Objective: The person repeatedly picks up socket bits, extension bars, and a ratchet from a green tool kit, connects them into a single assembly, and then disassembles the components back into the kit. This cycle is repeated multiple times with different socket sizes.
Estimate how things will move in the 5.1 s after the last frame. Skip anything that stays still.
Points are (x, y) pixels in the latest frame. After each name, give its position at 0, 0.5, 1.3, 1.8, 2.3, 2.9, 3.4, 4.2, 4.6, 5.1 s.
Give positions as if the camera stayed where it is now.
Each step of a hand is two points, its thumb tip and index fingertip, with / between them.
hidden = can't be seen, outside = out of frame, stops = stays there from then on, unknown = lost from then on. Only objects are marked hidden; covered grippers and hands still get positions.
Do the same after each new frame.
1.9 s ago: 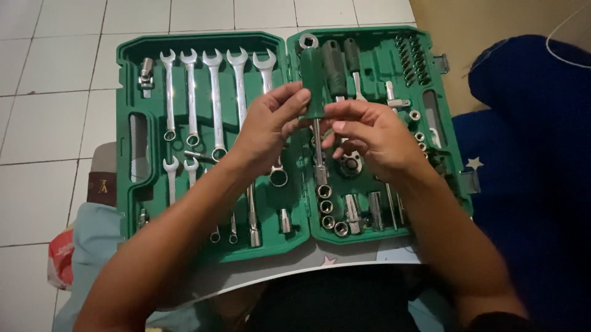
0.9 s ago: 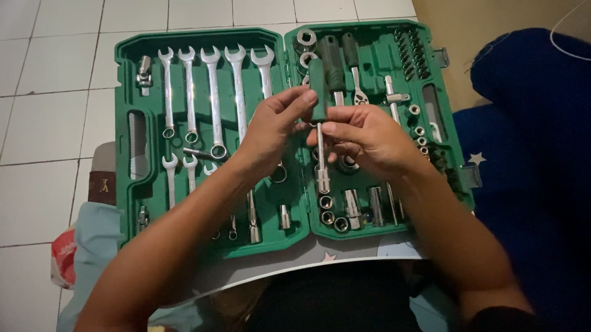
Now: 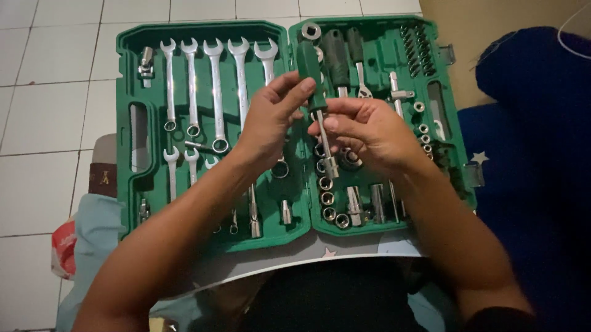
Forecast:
green-handled socket driver: (317, 104) (317, 105) (323, 104) (319, 106) (315, 101) (341, 141) (336, 151) stops
small chrome socket: (331, 169) (333, 168) (332, 169) (333, 171) (350, 155) (340, 75) (331, 83) stops
left hand: (307, 84)/(311, 75) (306, 86)/(311, 76) (311, 88)/(308, 66) (312, 89)/(310, 68) (305, 85)/(297, 61) (339, 169)/(334, 166) (336, 174)/(335, 172) (332, 171)/(323, 167) (337, 174)/(330, 167) (336, 166)/(339, 168)
right hand: (327, 121)/(314, 109) (327, 125)/(314, 108) (327, 119)/(309, 103) (328, 120)/(309, 104) (323, 135)/(317, 103) (334, 112)/(334, 130) (333, 111)/(322, 133) (336, 111)/(323, 126) (330, 107)/(331, 135) (326, 115)/(332, 131)

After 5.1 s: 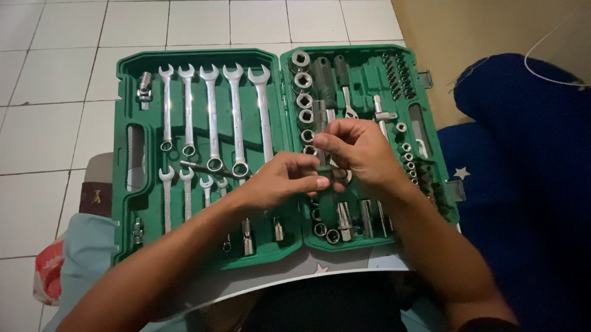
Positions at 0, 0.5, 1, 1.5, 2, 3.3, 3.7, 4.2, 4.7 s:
green-handled socket driver: (324, 169) (323, 170) (331, 159) (335, 157) (333, 158) (338, 161) (343, 168) (335, 175) (297, 159)
small chrome socket: (319, 111) (322, 112) (320, 113) (320, 108) (315, 110) (317, 115) (322, 117) (344, 103) (333, 114)
left hand: (326, 184)/(330, 186) (329, 184)/(340, 185) (315, 106)/(326, 99) (326, 111)/(334, 99) (321, 115)/(328, 106) (322, 116)/(335, 106) (336, 191)/(332, 181) (338, 210)/(336, 188) (293, 184)/(309, 167)
right hand: (316, 137)/(323, 151) (320, 137)/(325, 150) (328, 123)/(319, 144) (329, 118)/(323, 141) (326, 122)/(319, 150) (327, 122)/(318, 130) (337, 117)/(329, 128) (353, 105)/(341, 108) (346, 115)/(333, 94)

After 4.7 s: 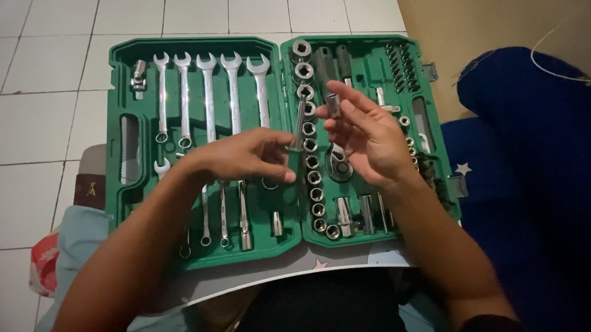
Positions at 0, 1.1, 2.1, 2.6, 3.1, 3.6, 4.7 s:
green-handled socket driver: (295, 152) (292, 135) (301, 133) (299, 133) (311, 146) (327, 153) (327, 154)
small chrome socket: (333, 105) (333, 113) (332, 108) (332, 112) (389, 83) (421, 120) (410, 130)
left hand: (292, 177)/(309, 160) (303, 149)/(309, 141) (304, 149)/(313, 141) (303, 150)/(305, 141) (313, 160)/(313, 155) (329, 168)/(330, 159) (329, 169)/(328, 161)
right hand: (347, 106)/(334, 85) (349, 109)/(332, 91) (346, 109)/(329, 92) (346, 108)/(329, 92) (397, 85)/(396, 77) (426, 124)/(422, 114) (408, 131)/(413, 129)

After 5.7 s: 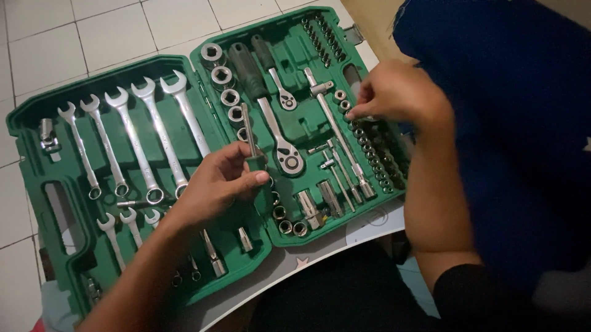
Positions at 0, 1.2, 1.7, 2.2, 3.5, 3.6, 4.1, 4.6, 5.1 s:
green-handled socket driver: (257, 161) (248, 155) (246, 149) (246, 151) (244, 150) (241, 150) (246, 151) (249, 149) (249, 155)
smaller chrome socket: (350, 116) (244, 83) (253, 74) (254, 70) (249, 85) (249, 86) (248, 80) (247, 82) (244, 88)
left hand: (263, 177)/(260, 168) (253, 166)/(263, 149) (255, 162)/(258, 137) (255, 164)/(260, 140) (245, 160)/(257, 138) (243, 158)/(255, 137) (247, 160)/(259, 137) (249, 156)/(262, 152) (254, 158)/(266, 168)
right hand: (351, 118)/(368, 117) (250, 81)/(246, 76) (251, 89)/(247, 60) (247, 87)/(239, 57) (249, 93)/(242, 74) (251, 95)/(240, 72) (251, 79)/(244, 62) (246, 77)/(243, 65) (242, 81)/(242, 74)

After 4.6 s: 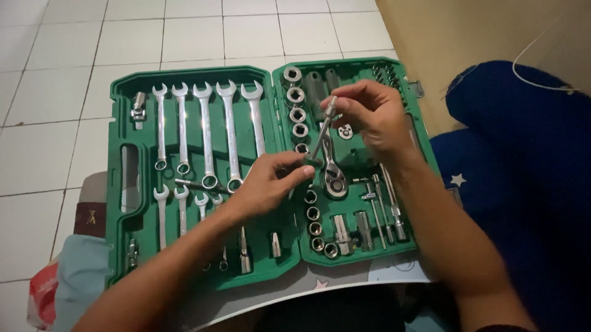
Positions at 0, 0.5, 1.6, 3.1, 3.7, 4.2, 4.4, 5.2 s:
green-handled socket driver: (311, 162) (312, 167) (320, 173) (322, 164) (316, 173) (314, 167) (318, 163) (302, 142)
smaller chrome socket: (331, 106) (326, 110) (309, 114) (335, 102) (308, 114) (313, 109) (320, 104) (324, 195)
left hand: (311, 168)/(320, 168) (316, 171)/(322, 183) (328, 182)/(330, 185) (313, 173)/(324, 171) (322, 183)/(318, 185) (322, 180)/(316, 187) (325, 181)/(319, 181) (292, 144)/(306, 125)
right hand: (333, 102)/(332, 91) (326, 104)/(325, 99) (312, 141)/(311, 147) (331, 139)/(317, 129) (314, 142)/(299, 133) (317, 140)/(309, 129) (315, 142)/(309, 126) (309, 152)/(303, 128)

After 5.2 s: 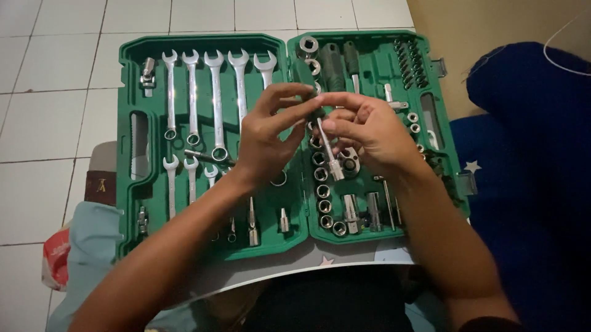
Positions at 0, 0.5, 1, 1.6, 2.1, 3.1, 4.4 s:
green-handled socket driver: (317, 114) (337, 96) (329, 102) (330, 105) (326, 107) (332, 115) (334, 120)
smaller chrome socket: (336, 171) (328, 156) (332, 162) (334, 166) (329, 168) (331, 178) (334, 181)
left hand: (306, 116)/(322, 95) (325, 129)/(333, 134) (326, 135)/(335, 136) (327, 137)/(335, 140) (324, 138)/(338, 139) (330, 144)/(344, 141) (329, 141)/(342, 142)
right hand: (324, 125)/(317, 100) (336, 108)/(339, 92) (338, 103)/(332, 95) (342, 99)/(334, 98) (340, 97)/(329, 93) (345, 104)/(339, 94) (344, 100)/(332, 93)

